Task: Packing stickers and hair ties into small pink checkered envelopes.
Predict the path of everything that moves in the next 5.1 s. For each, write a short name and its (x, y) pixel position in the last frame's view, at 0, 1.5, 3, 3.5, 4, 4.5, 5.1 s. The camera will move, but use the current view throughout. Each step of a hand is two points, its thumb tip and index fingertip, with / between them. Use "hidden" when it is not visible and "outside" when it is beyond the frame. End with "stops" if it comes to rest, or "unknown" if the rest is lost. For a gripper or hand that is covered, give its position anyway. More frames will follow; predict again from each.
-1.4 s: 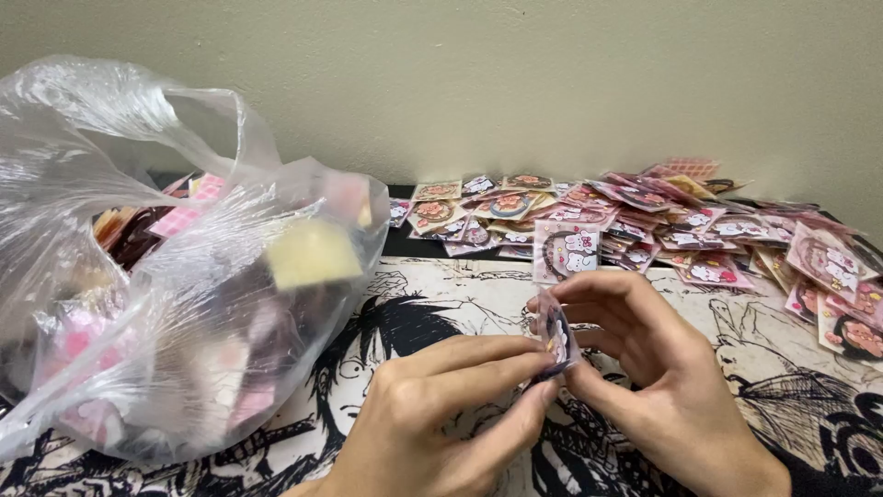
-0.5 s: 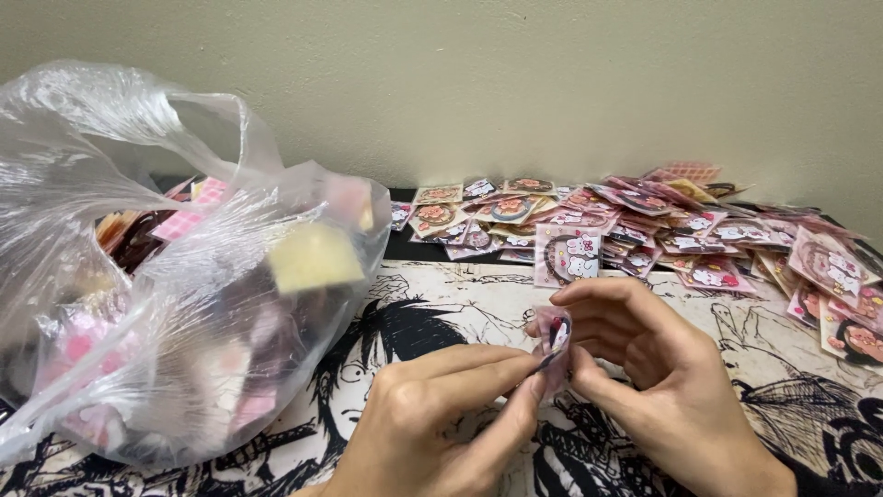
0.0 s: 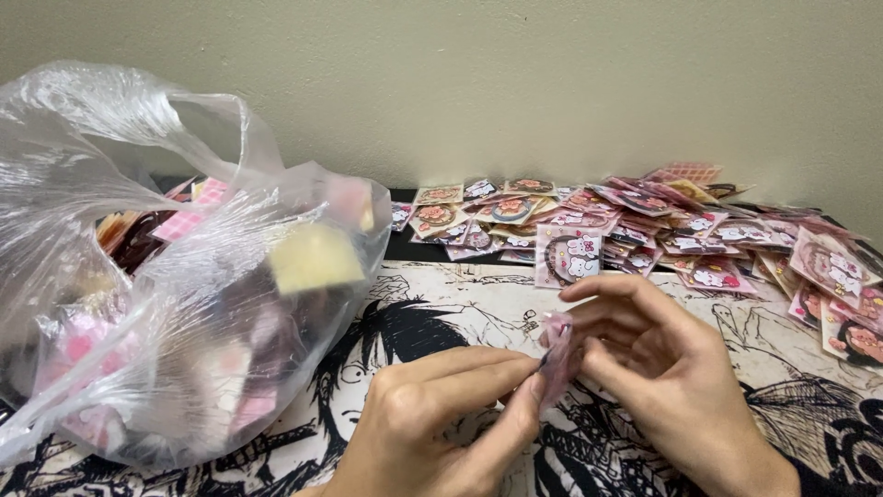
pink checkered packet: (557, 356) (538, 324) (524, 324) (522, 343) (508, 318) (524, 324) (545, 338)
navy blue hair tie: hidden hidden hidden hidden (612, 305) (622, 304) (596, 343)
left hand: (527, 406)/(540, 371) (492, 355)/(510, 329) (481, 363)/(503, 322) (482, 370)/(499, 309) (481, 347)/(488, 297) (485, 352)/(492, 299) (507, 366)/(501, 302)
right hand: (576, 360)/(570, 289) (604, 331)/(602, 268) (579, 353)/(578, 281) (569, 360)/(569, 266) (642, 292)/(627, 252) (656, 286)/(637, 251) (618, 287)/(567, 325)

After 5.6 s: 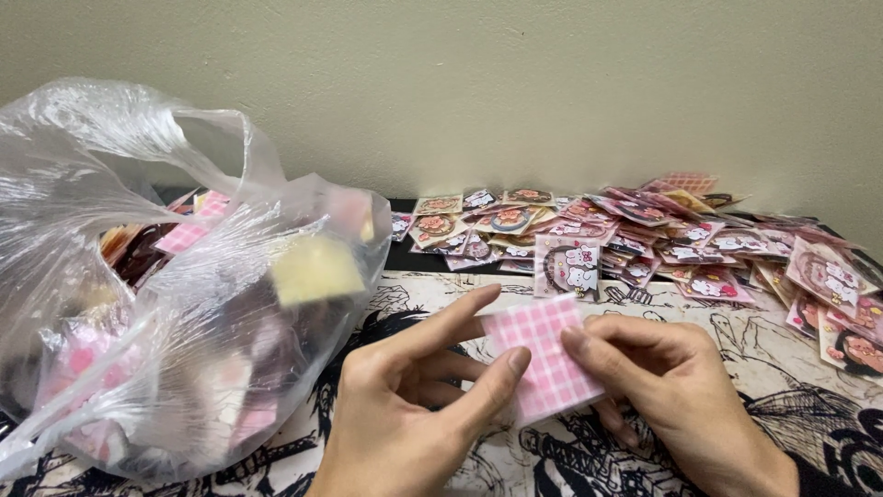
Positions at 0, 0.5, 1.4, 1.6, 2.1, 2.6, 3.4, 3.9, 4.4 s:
pink checkered packet: (545, 358) (521, 441) (524, 405) (526, 396) (507, 394) (519, 404) (227, 203) (276, 216) hidden
navy blue hair tie: hidden hidden hidden hidden (545, 429) (560, 377) (240, 214) hidden hidden
left hand: (518, 377)/(492, 289) (532, 398)/(535, 379) (508, 361)/(517, 362) (492, 352)/(511, 352) (501, 360)/(510, 362) (529, 404)/(537, 378) (211, 199)/(237, 161) (247, 249)/(257, 241) (183, 301)/(188, 306)
right hand: (582, 349)/(560, 357) (547, 421)/(532, 419) (564, 376)/(550, 387) (583, 359)/(566, 359) (569, 397)/(550, 375) (592, 345)/(568, 304) unknown

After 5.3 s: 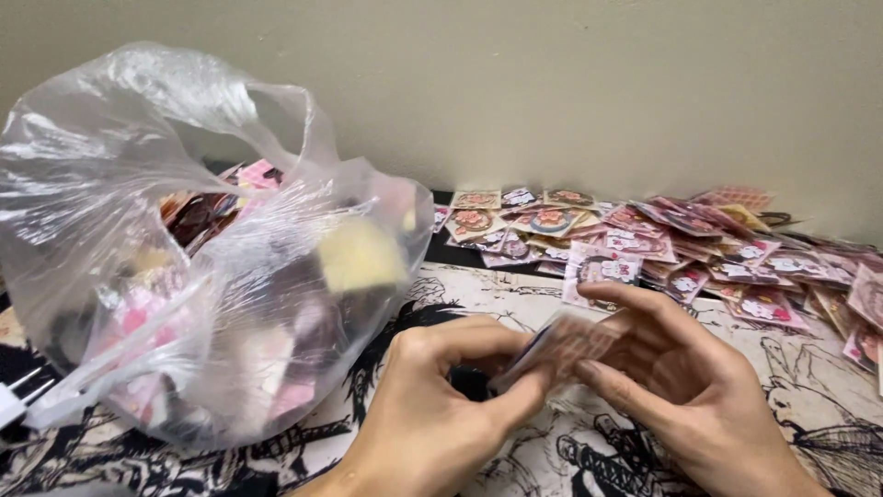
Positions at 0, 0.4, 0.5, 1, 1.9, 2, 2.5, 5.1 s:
salmon checkered packet: (555, 352) (556, 332) (559, 334) (568, 358) (572, 361) (572, 362) (563, 364) hidden
left hand: (540, 388)/(559, 366) (535, 373)/(551, 369) (542, 381)/(565, 361) (570, 411)/(586, 382) (563, 407)/(581, 382) (564, 407)/(582, 381) (551, 390)/(560, 366) unknown
right hand: (597, 385)/(591, 284) (602, 374)/(611, 307) (592, 380)/(592, 316) (593, 388)/(587, 321) (607, 392)/(599, 324) (609, 393)/(602, 325) (628, 372)/(626, 319) unknown

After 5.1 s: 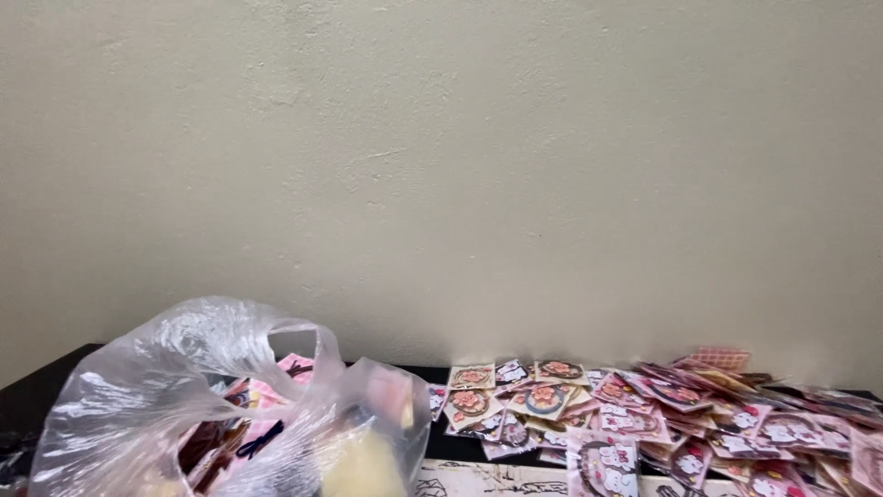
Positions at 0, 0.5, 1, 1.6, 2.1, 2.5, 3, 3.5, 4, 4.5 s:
salmon checkered packet with cat sticker: (603, 464) (598, 467) (594, 470) outside outside outside outside outside outside outside
clear plastic bag of packets: (237, 421) (237, 421) (289, 452) (251, 431) (271, 438) (257, 441) (254, 454) outside stops

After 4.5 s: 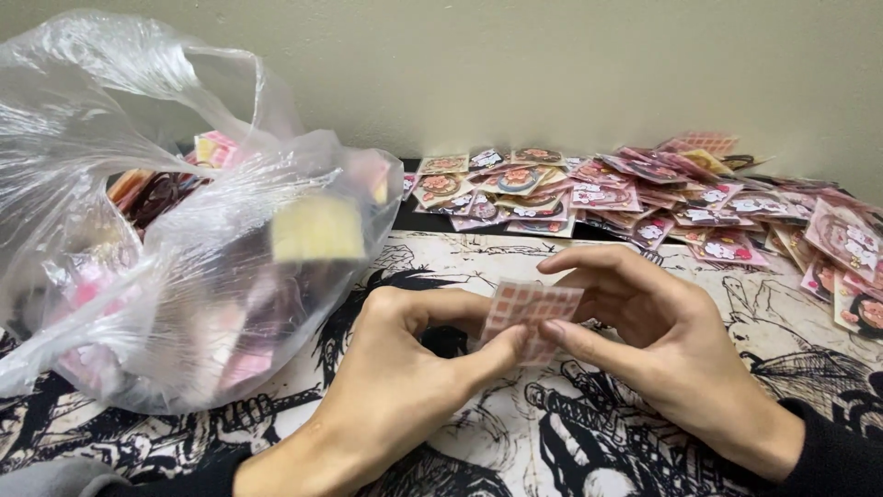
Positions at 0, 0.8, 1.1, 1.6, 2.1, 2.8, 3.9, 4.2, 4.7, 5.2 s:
salmon checkered packet with cat sticker: (530, 322) (523, 376) (520, 354) (527, 346) (528, 324) (524, 322) (540, 307) (541, 310) (526, 371) (487, 329)
brown hair tie: hidden hidden hidden hidden (585, 308) hidden (582, 271) (568, 285) (543, 311) (549, 291)
left hand: (523, 346)/(536, 322) (511, 364)/(527, 358) (535, 353)/(539, 362) (517, 356)/(532, 324) (509, 341)/(510, 288) (491, 343)/(503, 278) (515, 340)/(514, 272) (516, 342)/(518, 269) (524, 336)/(536, 324) (472, 296)/(484, 243)
right hand: (560, 344)/(543, 262) (549, 382)/(513, 339) (543, 378)/(525, 298) (555, 344)/(540, 267) (596, 294)/(592, 232) (580, 302)/(548, 243) (603, 273)/(566, 278) (584, 304)/(564, 318) (554, 357)/(540, 364) (581, 298)/(559, 262)

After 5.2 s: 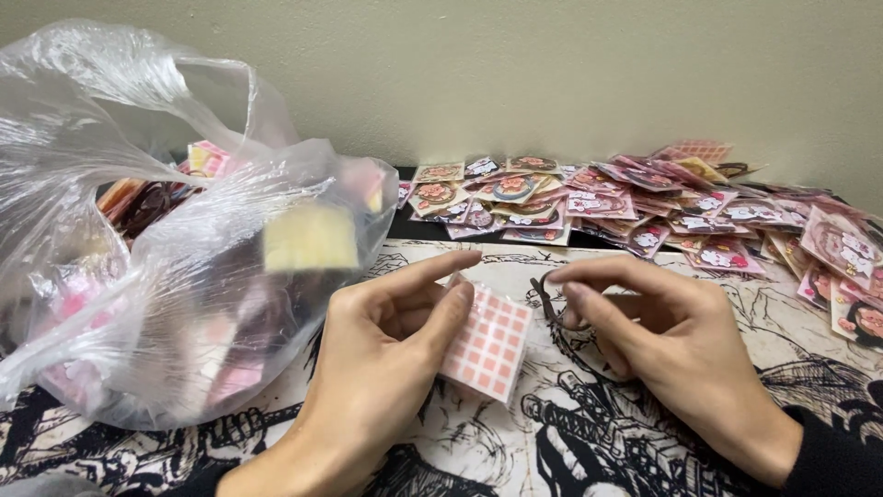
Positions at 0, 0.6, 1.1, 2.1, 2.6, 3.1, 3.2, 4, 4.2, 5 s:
salmon checkered packet with cat sticker: (484, 341) (492, 373) (495, 402) (515, 393) (505, 373) (503, 389) (503, 392) stops
brown hair tie: (546, 302) (565, 342) (572, 364) (522, 358) (518, 345) (519, 363) (521, 368) (514, 356) stops
pink cat sticker packet: (602, 204) (602, 204) (602, 204) (602, 204) (580, 222) (566, 236) (561, 250) (557, 274) stops
left hand: (468, 308)/(480, 255) (495, 334)/(515, 310) (521, 361)/(538, 314) (492, 365)/(537, 303) (495, 349)/(512, 292) (475, 354)/(516, 331) (474, 355)/(517, 337) (479, 358)/(520, 348) (477, 358)/(519, 348) (481, 361)/(522, 357)
right hand: (578, 309)/(556, 272) (582, 337)/(562, 301) (578, 340)/(554, 297) (597, 278)/(622, 208) (594, 296)/(592, 252) (579, 303)/(573, 252) (580, 305)/(574, 257) (571, 307)/(558, 271) stops

